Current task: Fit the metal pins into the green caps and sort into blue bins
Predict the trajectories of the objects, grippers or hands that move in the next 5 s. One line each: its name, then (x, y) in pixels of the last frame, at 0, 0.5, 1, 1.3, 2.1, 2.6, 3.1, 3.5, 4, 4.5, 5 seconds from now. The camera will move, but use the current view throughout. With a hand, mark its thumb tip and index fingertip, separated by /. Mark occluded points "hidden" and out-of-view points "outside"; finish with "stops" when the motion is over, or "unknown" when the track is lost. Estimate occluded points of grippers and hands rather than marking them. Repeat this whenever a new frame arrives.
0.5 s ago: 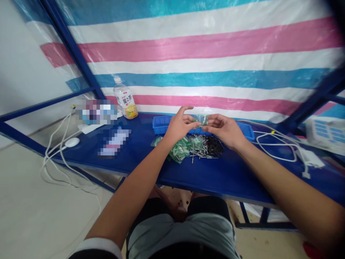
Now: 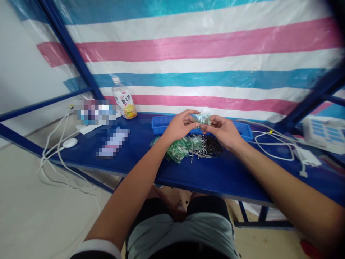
small green plastic parts bag: (203, 117) (201, 122) (202, 121) (206, 120) (199, 119) (203, 118) (200, 119) (202, 121) (198, 119) (173, 112) hidden
left hand: (200, 126)/(200, 115) (199, 128)/(205, 124) (201, 123)/(200, 112) (202, 124)/(199, 120) (197, 122)/(196, 117) (200, 123)/(200, 120) (198, 121)/(197, 120) (200, 124)/(199, 116) (201, 124)/(203, 118) (172, 113)/(176, 110) (175, 117)/(181, 117)
right hand: (201, 128)/(205, 124) (203, 123)/(204, 118) (202, 125)/(207, 127) (204, 123)/(210, 123) (202, 124)/(207, 117) (203, 124)/(210, 122) (205, 121)/(208, 116) (202, 126)/(206, 125) (207, 119)/(202, 122) (204, 121)/(201, 123) (193, 145)/(187, 142)

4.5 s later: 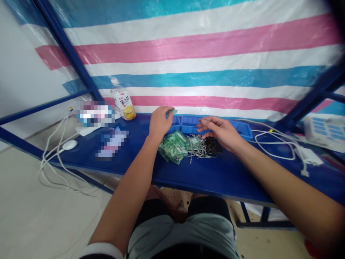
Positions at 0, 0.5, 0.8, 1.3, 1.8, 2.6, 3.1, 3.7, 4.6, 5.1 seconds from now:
small green plastic parts bag: hidden hidden hidden (187, 143) (186, 142) (188, 131) (196, 119) (198, 119) (199, 124) (199, 126)
left hand: (171, 114)/(175, 110) (174, 117)/(180, 117) (177, 119)/(184, 119) (179, 119)/(185, 119) (179, 119)/(186, 119) (186, 118)/(190, 118) (195, 126)/(192, 118) (197, 128)/(196, 118) (202, 134)/(205, 121) (199, 128)/(200, 117)
right hand: (202, 121)/(200, 123) (192, 146)/(186, 142) (190, 153)/(180, 147) (189, 152)/(180, 144) (190, 151)/(180, 145) (194, 133)/(188, 129) (201, 126)/(203, 118) (200, 127)/(204, 121) (205, 120)/(206, 116) (201, 124)/(201, 122)

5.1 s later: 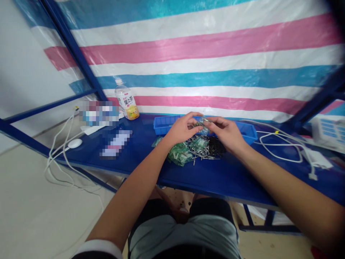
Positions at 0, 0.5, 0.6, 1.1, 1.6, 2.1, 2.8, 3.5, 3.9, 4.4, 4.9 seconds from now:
small green plastic parts bag: (202, 127) (202, 127) (202, 127) (202, 128) (202, 128) (203, 126) (199, 116) (202, 121) stops
left hand: (202, 129)/(203, 117) (201, 129)/(201, 115) (202, 129)/(202, 117) (202, 128)/(202, 114) (201, 127)/(199, 116) (202, 126)/(200, 114) (201, 122)/(201, 120) (197, 123)/(199, 121) (203, 128)/(202, 122) (202, 124)/(202, 121) (195, 122)/(199, 121)
right hand: (205, 124)/(204, 123) (201, 129)/(206, 127) (201, 130)/(206, 128) (201, 128)/(206, 127) (201, 129)/(206, 127) (202, 127)/(207, 127) (209, 119)/(207, 119) (208, 125)/(208, 123) (207, 126)/(204, 125) (203, 126)/(206, 118) (208, 125)/(207, 123)

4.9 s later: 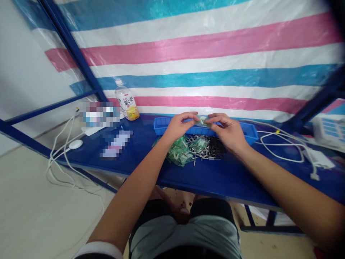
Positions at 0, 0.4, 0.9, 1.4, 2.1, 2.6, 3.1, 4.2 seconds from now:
small green plastic parts bag: (202, 121) (202, 119) (193, 114) hidden hidden hidden hidden hidden
left hand: (196, 122)/(199, 121) (201, 123)/(202, 122) (189, 118)/(191, 115) (180, 122)/(183, 122) (187, 123)/(187, 118) (181, 119)/(177, 124) (182, 118)/(178, 122) (193, 120)/(192, 123)
right hand: (209, 125)/(208, 123) (212, 124)/(206, 122) (213, 125)/(209, 121) (207, 128)/(202, 127) (206, 130)/(201, 129) (197, 139)/(193, 135) (200, 138)/(192, 137) (200, 139)/(196, 139)

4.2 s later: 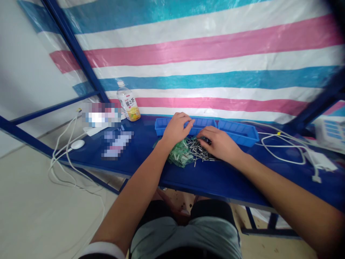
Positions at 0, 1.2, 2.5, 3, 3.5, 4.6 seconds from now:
left hand: (194, 121)/(193, 124) (195, 119)/(193, 125) (200, 122)/(201, 124) (197, 127)/(205, 123) (201, 128)/(198, 122) (203, 132)/(202, 119)
right hand: (201, 140)/(197, 140) (199, 154)/(193, 143) (204, 128)/(205, 126) (206, 130)/(203, 124) (208, 125)/(208, 117) (202, 132)/(203, 128)

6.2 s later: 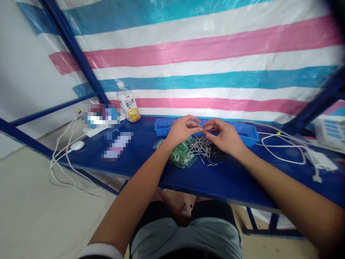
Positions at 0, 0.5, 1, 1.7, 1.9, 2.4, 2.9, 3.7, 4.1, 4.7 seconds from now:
silver metal pin: (202, 127) (204, 127) (201, 127) (202, 127) (201, 121) (192, 112) (193, 113) hidden hidden hidden
small black screw: hidden hidden hidden hidden hidden hidden (217, 150) (208, 131) (205, 126) (206, 126)
left hand: (204, 131)/(200, 123) (201, 128)/(206, 124) (199, 129)/(198, 128) (203, 129)/(200, 124) (203, 122)/(198, 114) (194, 113)/(193, 112) (195, 114)/(195, 113) (208, 138)/(210, 129) (204, 130)/(205, 127) (207, 128)/(204, 121)
right hand: (204, 133)/(204, 128) (208, 129)/(206, 128) (205, 130)/(204, 124) (204, 133)/(203, 133) (203, 129)/(205, 133) (207, 137)/(216, 139) (217, 152)/(220, 151) (207, 132)/(210, 133) (206, 128)/(208, 127) (205, 131)/(205, 125)

